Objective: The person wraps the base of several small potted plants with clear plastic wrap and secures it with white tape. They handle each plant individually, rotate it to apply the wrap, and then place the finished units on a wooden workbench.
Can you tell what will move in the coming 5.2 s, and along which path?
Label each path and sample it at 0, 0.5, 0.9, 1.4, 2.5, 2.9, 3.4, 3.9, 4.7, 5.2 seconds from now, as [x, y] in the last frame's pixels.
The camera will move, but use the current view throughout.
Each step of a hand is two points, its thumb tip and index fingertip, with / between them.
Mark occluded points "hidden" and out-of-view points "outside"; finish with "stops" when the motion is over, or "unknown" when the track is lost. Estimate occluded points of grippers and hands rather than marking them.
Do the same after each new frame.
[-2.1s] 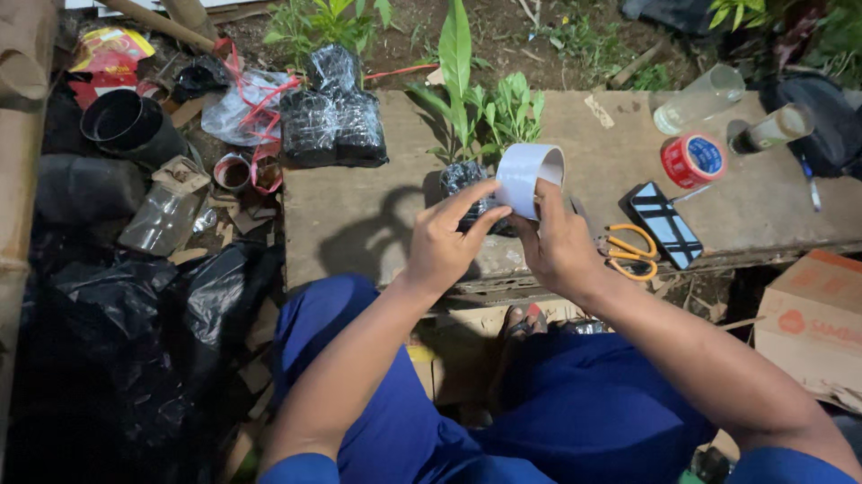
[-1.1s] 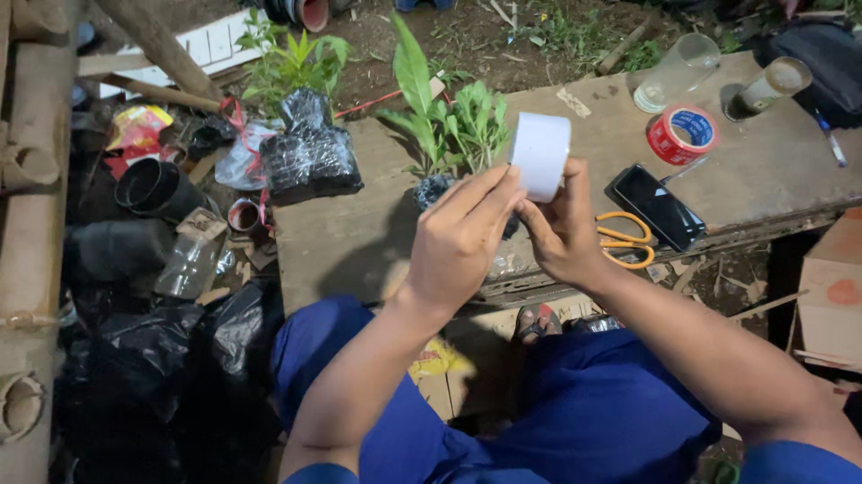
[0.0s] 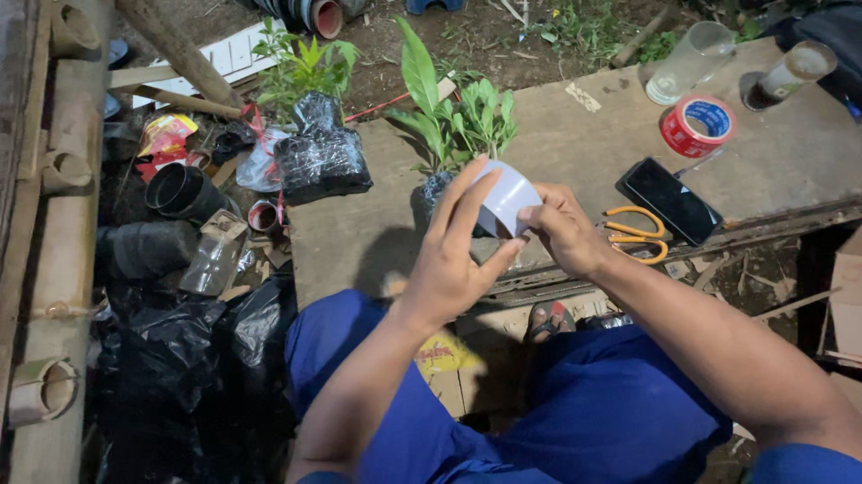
roll of clear tape with white core: [506, 199] [500, 201] [493, 203] [488, 227] [497, 231] [498, 228] [469, 189] [481, 187] [488, 207] [480, 237]
left hand: [522, 246]/[495, 169] [507, 244]/[488, 181] [500, 236]/[483, 185] [497, 242]/[476, 194] [494, 249]/[488, 237] [493, 248]/[493, 228] [477, 211]/[468, 199] [473, 229]/[407, 180] [499, 255]/[457, 193] [487, 254]/[461, 211]
right hand: [524, 213]/[498, 211] [515, 218]/[499, 214] [518, 228]/[505, 210] [517, 224]/[498, 218] [507, 211]/[488, 188] [513, 209]/[495, 208] [508, 186]/[515, 172] [520, 196]/[507, 195] [535, 207]/[500, 195] [508, 226]/[497, 237]

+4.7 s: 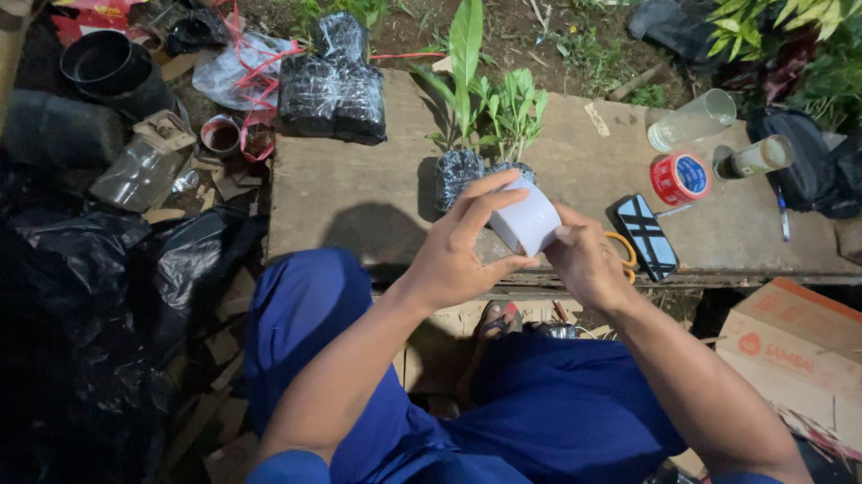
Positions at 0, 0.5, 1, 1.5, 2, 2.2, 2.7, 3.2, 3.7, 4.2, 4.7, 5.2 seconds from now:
roll of clear tape with white core: [525, 218] [507, 245] [509, 252] [495, 189] [513, 230] [514, 232] [518, 228] [516, 233] [520, 231] [522, 231] [509, 209] [525, 212]
left hand: [533, 270]/[519, 196] [517, 265]/[508, 214] [497, 253]/[482, 245] [508, 235]/[504, 198] [510, 279]/[530, 207] [527, 282]/[526, 196] [533, 279]/[521, 191] [524, 285]/[526, 195] [535, 283]/[528, 193] [540, 281]/[527, 193] [520, 241]/[498, 173] [501, 225]/[505, 210]
right hand: [562, 232]/[524, 207] [532, 242]/[511, 248] [526, 269]/[520, 229] [546, 214]/[523, 194] [541, 223]/[515, 212] [541, 233]/[509, 212] [552, 236]/[514, 209] [548, 245]/[516, 225] [558, 241]/[521, 219] [561, 242]/[522, 216] [535, 231]/[518, 214] [522, 243]/[521, 214]

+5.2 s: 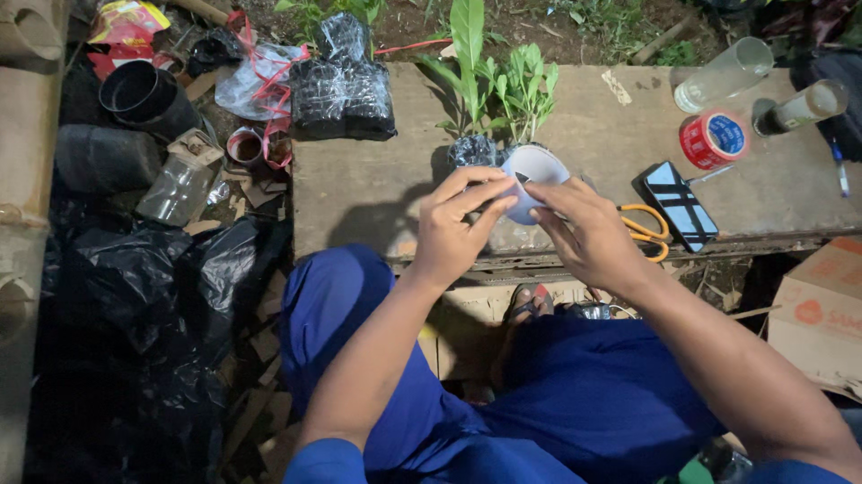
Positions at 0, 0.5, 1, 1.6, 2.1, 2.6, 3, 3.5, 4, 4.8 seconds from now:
roll of clear tape with white core: [533, 183] [537, 188] [535, 197] [549, 203] [544, 260] [476, 272] [477, 244] stops
left hand: [509, 200]/[510, 184] [503, 199]/[509, 190] [505, 199]/[510, 190] [509, 220]/[515, 222] [529, 239]/[527, 214] [475, 213]/[481, 208] [471, 144]/[471, 126] [464, 155]/[444, 155] [475, 155]/[468, 151] [461, 119]/[471, 98]
right hand: [536, 215]/[529, 186] [542, 227]/[526, 196] [536, 227]/[530, 195] [541, 231]/[541, 201] [540, 234]/[540, 223] [487, 269]/[486, 274] [479, 238]/[470, 241] [474, 241]/[466, 247] [472, 245]/[464, 248] [481, 236]/[467, 243]

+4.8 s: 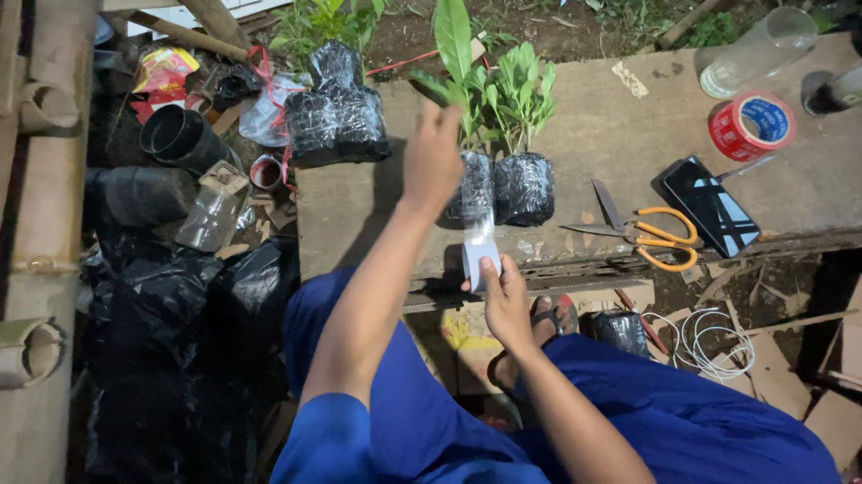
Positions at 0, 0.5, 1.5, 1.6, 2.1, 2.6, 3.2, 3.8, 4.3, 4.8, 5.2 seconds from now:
roll of clear tape with white core: [481, 263] [472, 291] [485, 302] [481, 304] [479, 303] [477, 297] [482, 298] [485, 323] [516, 296] [554, 262] [538, 283]
small dark knife blade: [607, 204] [607, 204] [583, 161] [560, 162] [499, 262] [587, 194] hidden hidden [613, 219] stops
left hand: [459, 138]/[468, 115] [518, 163]/[501, 116] [480, 290]/[463, 277] [481, 288]/[459, 272] [481, 286]/[460, 268] [480, 281]/[483, 267] [488, 283]/[492, 269] [499, 315]/[500, 279] [526, 211]/[520, 181] [574, 176]/[553, 118] [602, 170]/[590, 135]
right hand: [487, 257]/[475, 263] [474, 274]/[477, 281] [602, 174]/[596, 151] [589, 182]/[591, 169] [543, 268]/[522, 254] [593, 203]/[609, 200] [419, 146]/[413, 119] [431, 143]/[435, 123] [528, 283]/[521, 289] [563, 260]/[548, 266] [547, 285]/[544, 290]

